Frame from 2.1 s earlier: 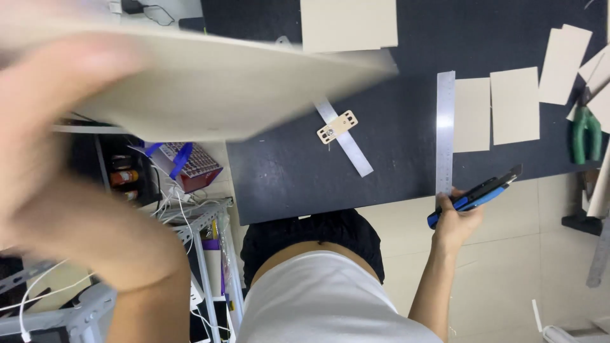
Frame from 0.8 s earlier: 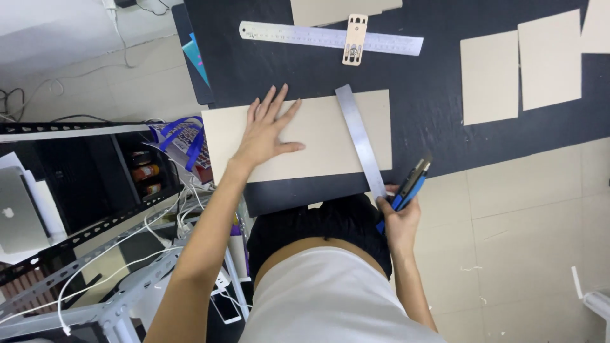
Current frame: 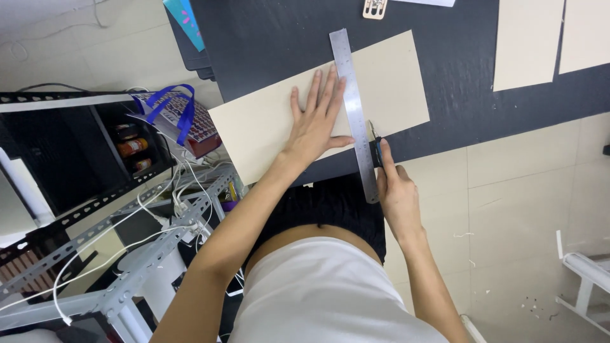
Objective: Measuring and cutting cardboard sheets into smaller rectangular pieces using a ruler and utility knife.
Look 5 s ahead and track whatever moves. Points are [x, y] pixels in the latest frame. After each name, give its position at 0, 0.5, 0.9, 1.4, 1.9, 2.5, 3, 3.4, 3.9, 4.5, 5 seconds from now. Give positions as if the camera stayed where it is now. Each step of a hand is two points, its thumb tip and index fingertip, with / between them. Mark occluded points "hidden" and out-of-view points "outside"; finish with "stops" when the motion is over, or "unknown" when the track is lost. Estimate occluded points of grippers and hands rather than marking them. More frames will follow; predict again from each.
blue and black utility knife: [379, 154] [378, 152] [379, 149] [379, 147] [379, 147] [380, 126] [354, 80] [385, 119] [367, 128] [413, 119] [378, 156]
left hand: [355, 143]/[343, 81] [360, 142]/[345, 74] [362, 142]/[343, 72] [362, 143]/[344, 73] [361, 143]/[343, 73] [356, 141]/[341, 72] [354, 140]/[341, 73] [355, 137]/[338, 73] [351, 141]/[339, 73] [363, 65]/[362, 26] [365, 106]/[390, 81]
right hand: [384, 171]/[383, 143] [380, 172]/[382, 144] [386, 175]/[384, 143] [391, 178]/[385, 143] [390, 179]/[384, 142] [385, 149]/[380, 111] [368, 113]/[357, 74] [392, 143]/[382, 109] [373, 156]/[364, 117] [416, 142]/[413, 107] [386, 183]/[380, 152]

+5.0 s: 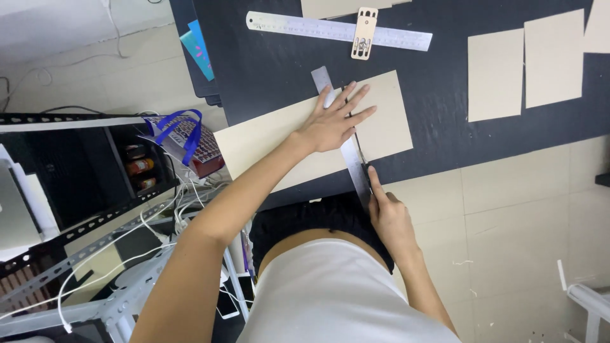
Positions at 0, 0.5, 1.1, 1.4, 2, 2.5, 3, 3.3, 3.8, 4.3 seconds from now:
blue and black utility knife: [367, 174] [384, 185] [376, 156] [430, 162] [449, 114] [390, 21] [255, 136] [287, 130] [276, 134] [356, 107]
plain steel ruler: [347, 143] [347, 143] [349, 124] [381, 121] [427, 110] [421, 115] stops
steel ruler with wooden stop: [338, 31] [338, 31] [338, 31] [338, 31] [338, 31] [293, 38] [147, 172] [159, 159] [170, 150] [168, 153]
long beige cardboard sheet: [288, 145] [288, 145] [296, 141] [294, 139] [298, 142] [300, 139] [300, 139] [300, 139] [300, 139] [308, 137]
beige cardboard rectangle: [380, 116] [379, 116] [444, 92] stops
left hand: [355, 130]/[376, 109] [342, 129]/[363, 101] [245, 136]/[226, 120] [306, 146]/[302, 128] [251, 135]/[253, 120] [102, 139]/[100, 144] [228, 153]/[222, 135] [218, 141]/[207, 134] [235, 131]/[223, 117] [228, 131]/[221, 121]
right hand: [375, 199]/[369, 171] [388, 207]/[379, 174] [358, 187]/[383, 175] [398, 185]/[418, 175] [429, 128]/[446, 116] [388, 61]/[390, 45] [259, 155]/[257, 138] [268, 137]/[279, 131] [270, 138]/[274, 128] [349, 115]/[359, 106]

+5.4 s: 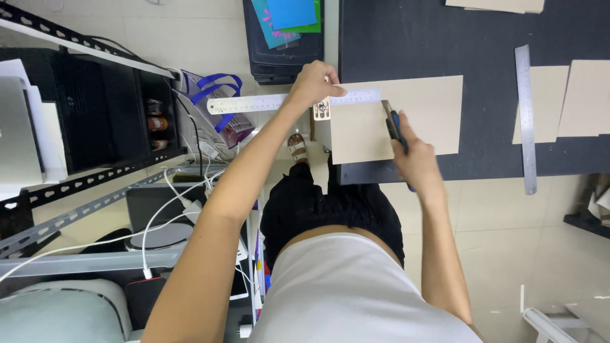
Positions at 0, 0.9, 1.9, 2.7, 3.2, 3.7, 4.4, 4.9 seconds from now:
blue and black utility knife: [396, 133] [381, 154] [451, 167] [413, 51] [445, 99] [424, 101] [378, 130] [413, 133]
steel ruler with wooden stop: [295, 101] [303, 141] [323, 159] [282, 104] [293, 97] [288, 103] [286, 105] [297, 146]
long beige cardboard sheet: [396, 119] [396, 119] [410, 120] [403, 122] [387, 124] stops
left hand: [346, 95]/[337, 89] [350, 134]/[334, 107] [368, 146]/[351, 125] [307, 94]/[296, 76] [332, 90]/[324, 63] [337, 97]/[333, 91] [338, 98]/[333, 94] [342, 140]/[322, 105]
right hand: [399, 143]/[403, 110] [382, 173]/[387, 147] [446, 151]/[462, 148] [409, 77]/[410, 40] [426, 114]/[451, 87] [413, 118]/[436, 89] [383, 147]/[381, 117] [409, 138]/[423, 116]

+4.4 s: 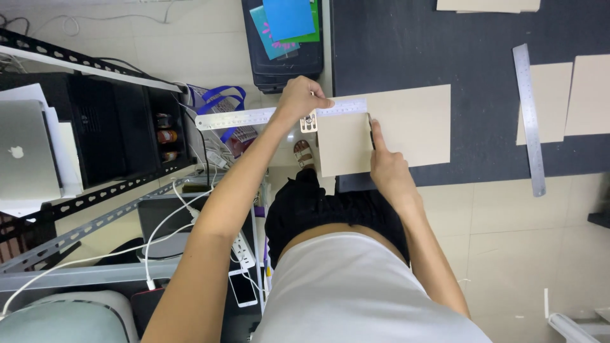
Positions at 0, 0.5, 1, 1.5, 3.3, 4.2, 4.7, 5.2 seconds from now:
blue and black utility knife: [373, 135] [408, 136] [381, 166] [500, 174] [515, 178] [479, 158] [474, 159] [473, 161]
plain steel ruler: [529, 120] [529, 120] [529, 120] [529, 120] [470, 132] [455, 115] stops
steel ruler with wooden stop: [281, 114] [288, 153] [288, 156] [280, 152] hidden [351, 18] stops
left hand: [333, 105]/[328, 101] [339, 146]/[318, 113] [342, 150]/[321, 125] [343, 145]/[323, 121] unknown
right hand: [377, 152]/[375, 123] [404, 141]/[418, 119] [382, 187]/[382, 161] [478, 169]/[495, 158] [499, 198]/[517, 184] [477, 188]/[482, 159] [475, 195]/[477, 161] [472, 195]/[474, 162]

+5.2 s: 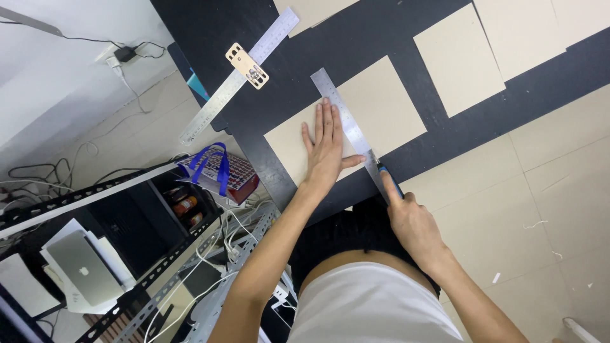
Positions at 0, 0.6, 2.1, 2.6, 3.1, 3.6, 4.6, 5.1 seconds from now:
blue and black utility knife: [385, 173] [384, 172] [345, 103] [364, 159] [353, 182] [344, 192] [345, 183] [345, 184]
plain steel ruler: [351, 131] [350, 130] [351, 141] [351, 141] [311, 160] [300, 165] [315, 150] [314, 149]
left hand: [366, 161]/[336, 108] [366, 160]/[336, 106] [360, 162]/[331, 109] [362, 159]/[331, 108] [321, 179]/[291, 130] [315, 182]/[280, 134] [332, 172]/[301, 119] [331, 172]/[300, 119]
right hand: [396, 207]/[385, 174] [395, 207]/[385, 173] [354, 129]/[345, 97] [373, 181]/[365, 151] [359, 204]/[353, 173] [351, 214]/[345, 185] stops

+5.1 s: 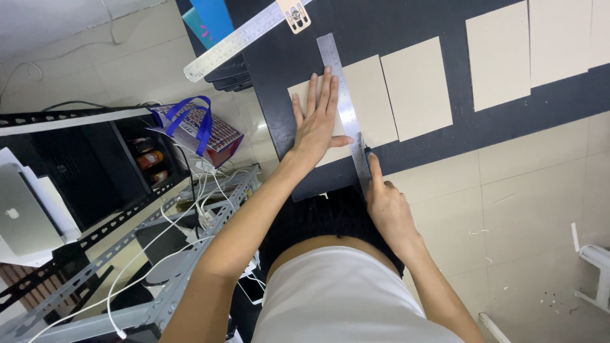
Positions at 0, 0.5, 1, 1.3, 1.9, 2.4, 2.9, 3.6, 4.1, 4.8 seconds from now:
blue and black utility knife: [369, 157] [374, 134] [344, 97] [376, 186] [350, 135] [409, 110] [592, 73] outside [601, 21] outside
long beige cardboard sheet: [343, 111] [343, 111] [343, 111] [343, 111] [343, 111] [343, 111] [321, 135] [443, 96] [513, 65] [461, 54]
beige cardboard rectangle: [559, 40] [559, 40] [559, 40] [559, 40] [559, 40] [559, 40] [559, 40] [559, 40] [544, 44] [564, 29]
beige cardboard rectangle: [600, 30] [600, 30] [600, 30] [600, 30] [600, 30] [600, 30] [600, 30] outside [550, 31] [545, 36]
beige cardboard rectangle: [498, 56] [498, 56] [498, 56] [498, 56] [498, 56] [498, 56] [498, 56] [498, 56] [530, 51] [571, 23]
beige cardboard rectangle: [417, 89] [417, 89] [417, 89] [417, 89] [417, 89] [417, 89] [417, 89] [441, 86] [491, 66] [517, 39]
narrow beige cardboard strip: hidden hidden hidden hidden hidden [377, 125] [512, 74] outside stops
left hand: [351, 143]/[336, 79] [350, 143]/[334, 80] [347, 144]/[331, 77] [347, 145]/[330, 78] [351, 141]/[332, 79] [342, 149]/[332, 85] [313, 117]/[297, 75] [445, 91]/[442, 38] [511, 58]/[498, 19] [456, 32]/[430, 28]
right hand: [374, 187]/[372, 158] [373, 156]/[369, 124] [354, 123]/[346, 92] [379, 192]/[374, 166] [354, 157]/[350, 123] [387, 142]/[413, 133] [527, 101]/[564, 91] outside [563, 51]/[599, 35] outside

